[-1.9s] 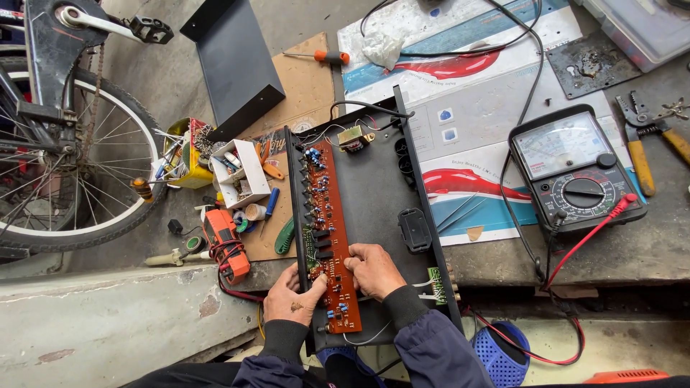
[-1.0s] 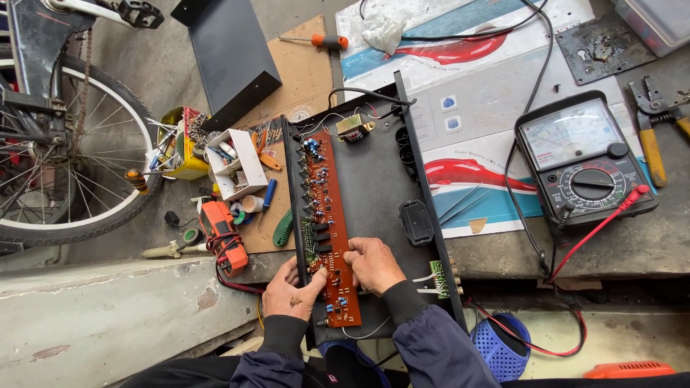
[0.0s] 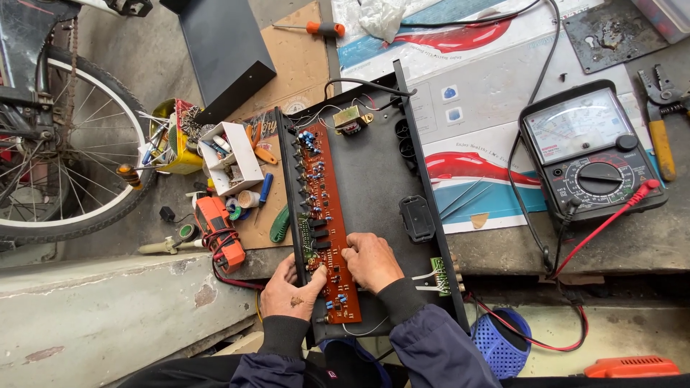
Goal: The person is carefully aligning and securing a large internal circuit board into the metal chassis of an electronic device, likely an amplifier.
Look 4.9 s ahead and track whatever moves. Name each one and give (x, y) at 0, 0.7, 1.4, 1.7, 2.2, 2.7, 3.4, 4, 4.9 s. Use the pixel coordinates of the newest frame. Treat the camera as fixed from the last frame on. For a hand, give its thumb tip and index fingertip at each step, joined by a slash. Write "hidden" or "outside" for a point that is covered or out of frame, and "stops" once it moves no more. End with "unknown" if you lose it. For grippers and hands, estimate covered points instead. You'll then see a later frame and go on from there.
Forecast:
right hand: (349, 252)/(347, 259) (345, 245)/(344, 256) (341, 258)/(339, 248) (342, 258)/(341, 252) (344, 261)/(341, 257) (348, 262)/(345, 262) (346, 261)/(346, 262) (345, 259)/(344, 261) (346, 262)/(343, 268)

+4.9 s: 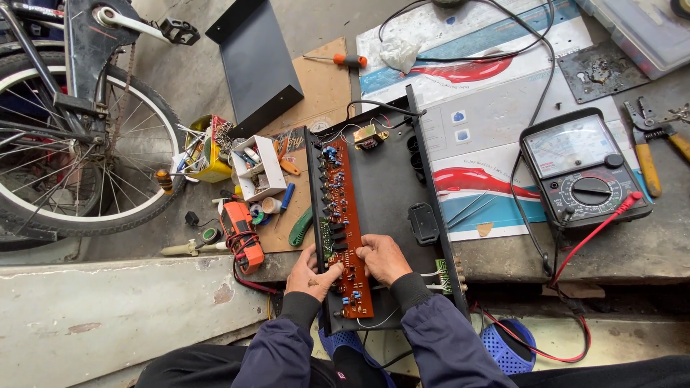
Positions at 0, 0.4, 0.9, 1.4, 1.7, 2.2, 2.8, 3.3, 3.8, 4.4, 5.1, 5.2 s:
long reddish-brown circuit board: (346, 228) (349, 228) (348, 227) (348, 226) (349, 230) (345, 228) (340, 232) (335, 233) (338, 229) (346, 231) (337, 240) (339, 239)
open black metal amplifier chassis: (384, 218) (387, 216) (387, 217) (387, 216) (391, 220) (385, 219) (378, 222) (369, 224) (369, 221) (372, 226) (363, 233) (364, 231)
left hand: (343, 266)/(318, 246) (343, 266)/(319, 247) (345, 266)/(321, 248) (346, 266)/(321, 247) (345, 275)/(323, 252) (342, 270)/(320, 245) (343, 272)/(319, 245) (338, 264)/(321, 244) (333, 268)/(320, 244) (329, 255)/(342, 248) (314, 263)/(329, 255) (318, 263)/(332, 255)
right hand: (357, 254)/(354, 260) (360, 253)/(356, 259) (360, 252)/(356, 254) (363, 242)/(365, 231) (364, 237)/(366, 237) (360, 235)/(359, 225) (359, 253)/(361, 235) (335, 260)/(359, 235) (349, 254)/(357, 258) (341, 262)/(354, 264) (352, 262)/(358, 258) (350, 263)/(361, 254)

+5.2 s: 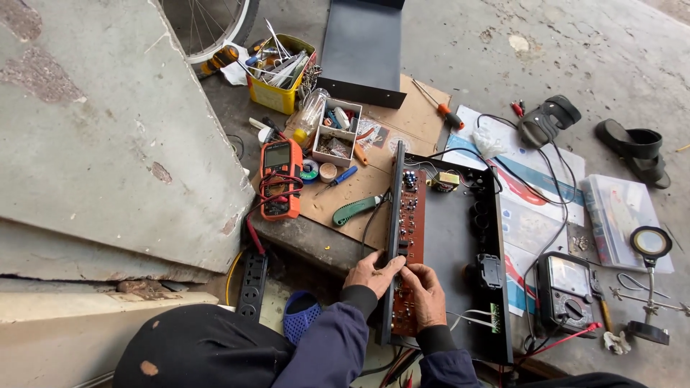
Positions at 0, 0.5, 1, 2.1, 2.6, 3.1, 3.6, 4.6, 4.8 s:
long reddish-brown circuit board: (410, 248) (406, 248) (406, 252) (414, 251) (412, 252) (408, 231) (430, 235) (419, 243) (411, 240)
open black metal amplifier chassis: (447, 257) (446, 255) (446, 261) (453, 245) (446, 237) (429, 240) (432, 241) (440, 250) (440, 249)
left hand: (402, 260)/(384, 256) (396, 260)/(382, 271) (391, 267)/(377, 261) (403, 272)/(390, 269) (403, 278)/(394, 283) (389, 238)/(374, 242) (399, 234)/(380, 232) (385, 244)/(372, 245) (385, 242)/(371, 244)
right hand: (406, 273)/(407, 269) (417, 272)/(420, 260) (414, 270)/(420, 262) (492, 222)/(500, 225) (485, 211)/(481, 218) (458, 232)/(452, 243) (459, 239)/(450, 248) (422, 273)/(425, 259) (426, 263)/(415, 255)

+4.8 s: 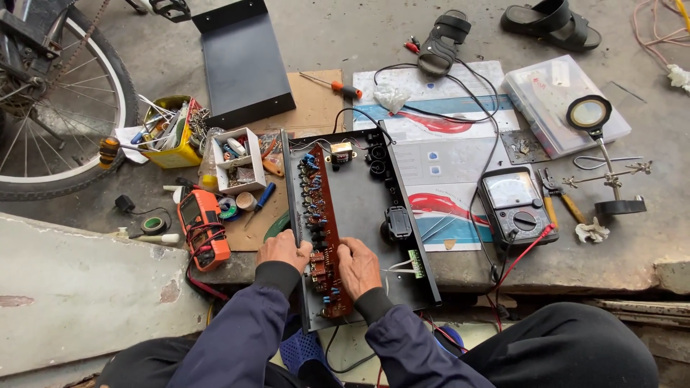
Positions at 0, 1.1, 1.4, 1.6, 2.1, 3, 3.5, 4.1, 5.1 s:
long reddish-brown circuit board: (323, 231) (315, 223) (313, 224) (311, 223) (316, 226) (309, 232) (307, 231) stops
open black metal amplifier chassis: (358, 224) (336, 219) (338, 221) (337, 219) (338, 221) (337, 228) (332, 229) stops
small black knob: (335, 168) (348, 160) hidden hidden hidden hidden hidden hidden hidden
left hand: (299, 244)/(291, 251) (289, 243)/(280, 245) (284, 244)/(275, 242) (286, 243)/(274, 242) (285, 243)/(278, 242) (291, 248)/(274, 239) (289, 250)/(275, 239) (284, 255)/(272, 245) (290, 255)/(266, 249)
right hand: (343, 246)/(336, 241) (350, 171)/(355, 165) (373, 154)/(375, 156) (371, 163)/(373, 161) (334, 218)/(347, 217) (324, 230)/(322, 228) (322, 231)/(319, 230) (322, 234)/(316, 228) (318, 242)/(311, 233)

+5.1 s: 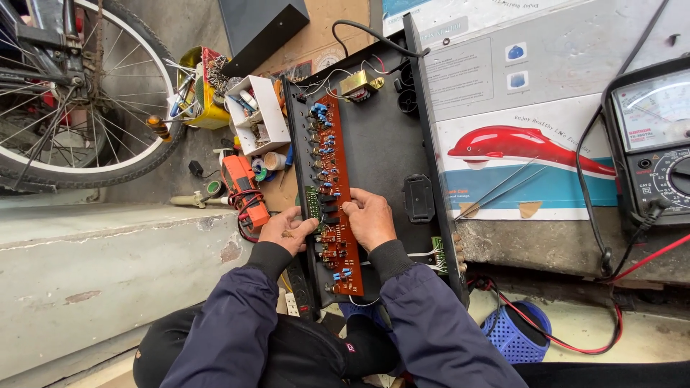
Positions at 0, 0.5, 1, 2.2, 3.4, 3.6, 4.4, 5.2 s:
left hand: (319, 223)/(304, 213) (348, 246)/(305, 228) (336, 242)/(304, 233) (332, 251)/(306, 234) (332, 252)/(310, 235) (332, 252)/(310, 233) (334, 251)/(313, 233) (327, 252)/(305, 225)

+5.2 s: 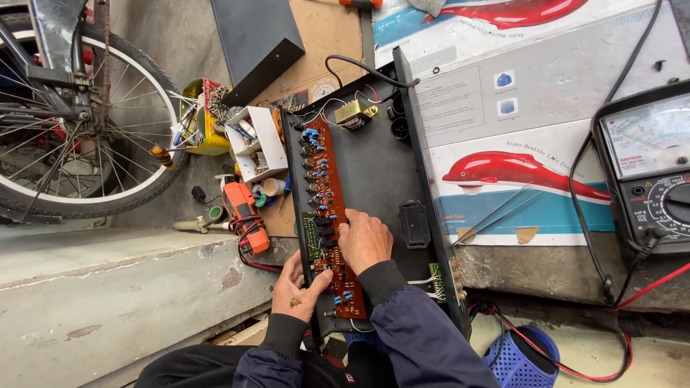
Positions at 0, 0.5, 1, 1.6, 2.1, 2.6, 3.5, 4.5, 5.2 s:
long reddish-brown circuit board: (332, 220) (328, 219) (322, 212) (323, 210) (322, 210) (324, 213) (326, 213) (327, 215) (332, 213)
open black metal amplifier chassis: (372, 206) (368, 204) (361, 197) (361, 196) (359, 197) (363, 198) (365, 197) (369, 197) (375, 196)
left hand: (328, 278)/(306, 250) (322, 277)/(300, 252) (318, 273)/(299, 247) (317, 275)/(297, 249) (314, 275)/(298, 251) (316, 274)/(299, 252) (327, 272)/(301, 249) stops
right hand: (347, 228)/(350, 217) (342, 226)/(344, 219) (343, 221)/(343, 219) (344, 219)/(344, 222) (341, 220)/(339, 220) (343, 220)/(342, 216) (345, 237)/(344, 209) (345, 238)/(343, 219) (349, 242)/(347, 223)

